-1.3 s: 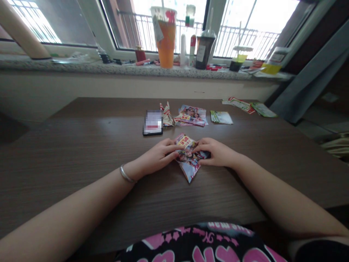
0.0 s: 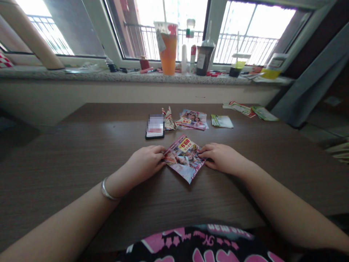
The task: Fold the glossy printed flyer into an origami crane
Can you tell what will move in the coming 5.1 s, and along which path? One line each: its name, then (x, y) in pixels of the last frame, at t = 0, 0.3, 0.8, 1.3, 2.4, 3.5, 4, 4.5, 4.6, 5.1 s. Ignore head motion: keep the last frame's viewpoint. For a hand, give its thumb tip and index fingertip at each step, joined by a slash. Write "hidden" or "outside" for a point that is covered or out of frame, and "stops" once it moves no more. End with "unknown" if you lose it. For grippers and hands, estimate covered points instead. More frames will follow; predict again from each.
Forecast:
glossy printed flyer folded into an origami base: (185, 158) (185, 157) (185, 152) (184, 150) (182, 148) (177, 151) stops
left hand: (167, 162)/(166, 161) (165, 163)/(170, 158) (166, 158)/(163, 160) (170, 155)/(167, 151) (166, 155)/(173, 155) (179, 174)/(179, 171) (174, 161)/(168, 165) (172, 159)/(167, 163) stops
right hand: (204, 163)/(198, 160) (203, 160)/(198, 160) (206, 156)/(205, 161) (195, 155)/(197, 148) (199, 158)/(196, 159) (193, 166)/(191, 166) (192, 166)/(189, 165) (192, 163)/(187, 164) stops

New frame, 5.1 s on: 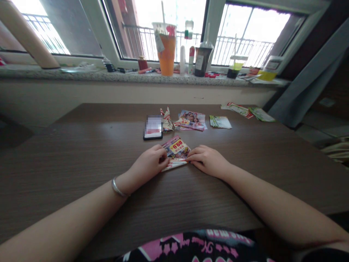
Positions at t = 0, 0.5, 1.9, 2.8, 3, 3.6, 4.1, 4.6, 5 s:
glossy printed flyer folded into an origami base: (176, 153) (175, 153) (176, 148) (176, 147) (175, 146) (174, 146) stops
left hand: (169, 159)/(165, 162) (169, 159)/(169, 158) (174, 163)/(178, 157) (175, 169)/(180, 157) (176, 174)/(180, 158) (176, 174)/(183, 159) (168, 172)/(176, 161) (156, 168)/(171, 160) (148, 165)/(171, 162)

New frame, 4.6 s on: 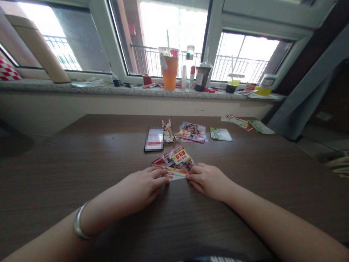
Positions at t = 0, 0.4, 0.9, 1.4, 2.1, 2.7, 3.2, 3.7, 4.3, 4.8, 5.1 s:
glossy printed flyer folded into an origami base: (176, 162) (175, 164) (174, 164) (174, 165) (177, 166) (180, 170) (183, 178) (183, 174) (188, 174) (190, 174) (192, 174)
left hand: (159, 188)/(174, 179) (151, 185)/(174, 181) (161, 195)/(173, 181) (169, 199)/(177, 185) (170, 194)/(172, 189) (173, 198)/(182, 183) (173, 198)/(175, 189) (172, 189)/(177, 182) (175, 200)/(186, 180) (175, 209)/(185, 180) (177, 217)/(188, 183)
right hand: (190, 182)/(188, 181) (190, 182)/(187, 181) (189, 186)/(179, 181) (191, 184)/(182, 181) (205, 175)/(205, 181) (206, 170)/(201, 171) (203, 170)/(194, 163) (197, 188)/(192, 186) (196, 190)/(194, 190) (197, 181)/(198, 182) (197, 176)/(199, 179)

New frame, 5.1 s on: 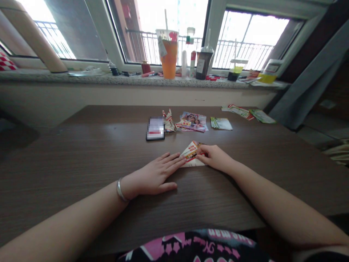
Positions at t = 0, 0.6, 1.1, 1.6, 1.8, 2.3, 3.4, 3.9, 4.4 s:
left hand: (178, 189)/(188, 162) (179, 188)/(187, 162) (179, 188)/(189, 164) (178, 182)/(188, 165) (178, 183)/(189, 165) (179, 180)/(189, 165) (178, 178)/(188, 166) stops
right hand: (196, 157)/(199, 159) (196, 156)/(198, 156) (197, 155)/(198, 152) (201, 154)/(203, 155) (202, 154)/(204, 155) (194, 156)/(198, 156) (189, 159)/(194, 160) stops

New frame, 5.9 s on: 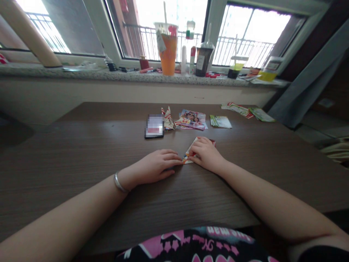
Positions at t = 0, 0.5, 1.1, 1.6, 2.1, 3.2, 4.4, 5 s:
glossy printed flyer folded into an origami base: (195, 149) (191, 146) (185, 144) stops
left hand: (175, 172)/(185, 165) (177, 176)/(185, 168) (177, 177)/(186, 167) (178, 177)/(186, 168) (177, 177)/(185, 169) (177, 177)/(186, 170) (178, 179)/(188, 168) (177, 181)/(188, 172)
right hand: (188, 158)/(190, 156) (187, 157)/(190, 155) (187, 164)/(185, 165) (191, 160)/(188, 161) (193, 154)/(190, 156) (196, 149)/(192, 149) (187, 160)/(188, 137) (190, 155)/(191, 137)

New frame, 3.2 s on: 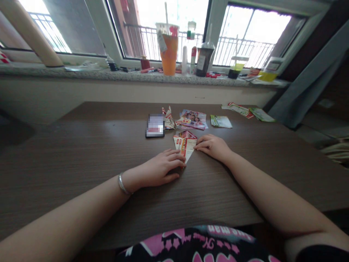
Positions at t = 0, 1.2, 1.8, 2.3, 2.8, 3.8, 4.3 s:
glossy printed flyer folded into an origami base: (185, 145) (184, 144) (185, 145) (186, 148) (187, 150) (183, 153) (184, 156)
left hand: (179, 176)/(188, 169) (180, 178)/(190, 167) (179, 180)/(190, 171) (178, 180)/(188, 176) (178, 177)/(186, 180) (177, 168)/(183, 154) (176, 168)/(185, 157)
right hand: (197, 148)/(193, 149) (189, 159)/(189, 137) (191, 155)/(192, 136) (197, 145)/(199, 131) (202, 141)/(199, 133) (198, 146)/(193, 147) (197, 159)/(192, 154)

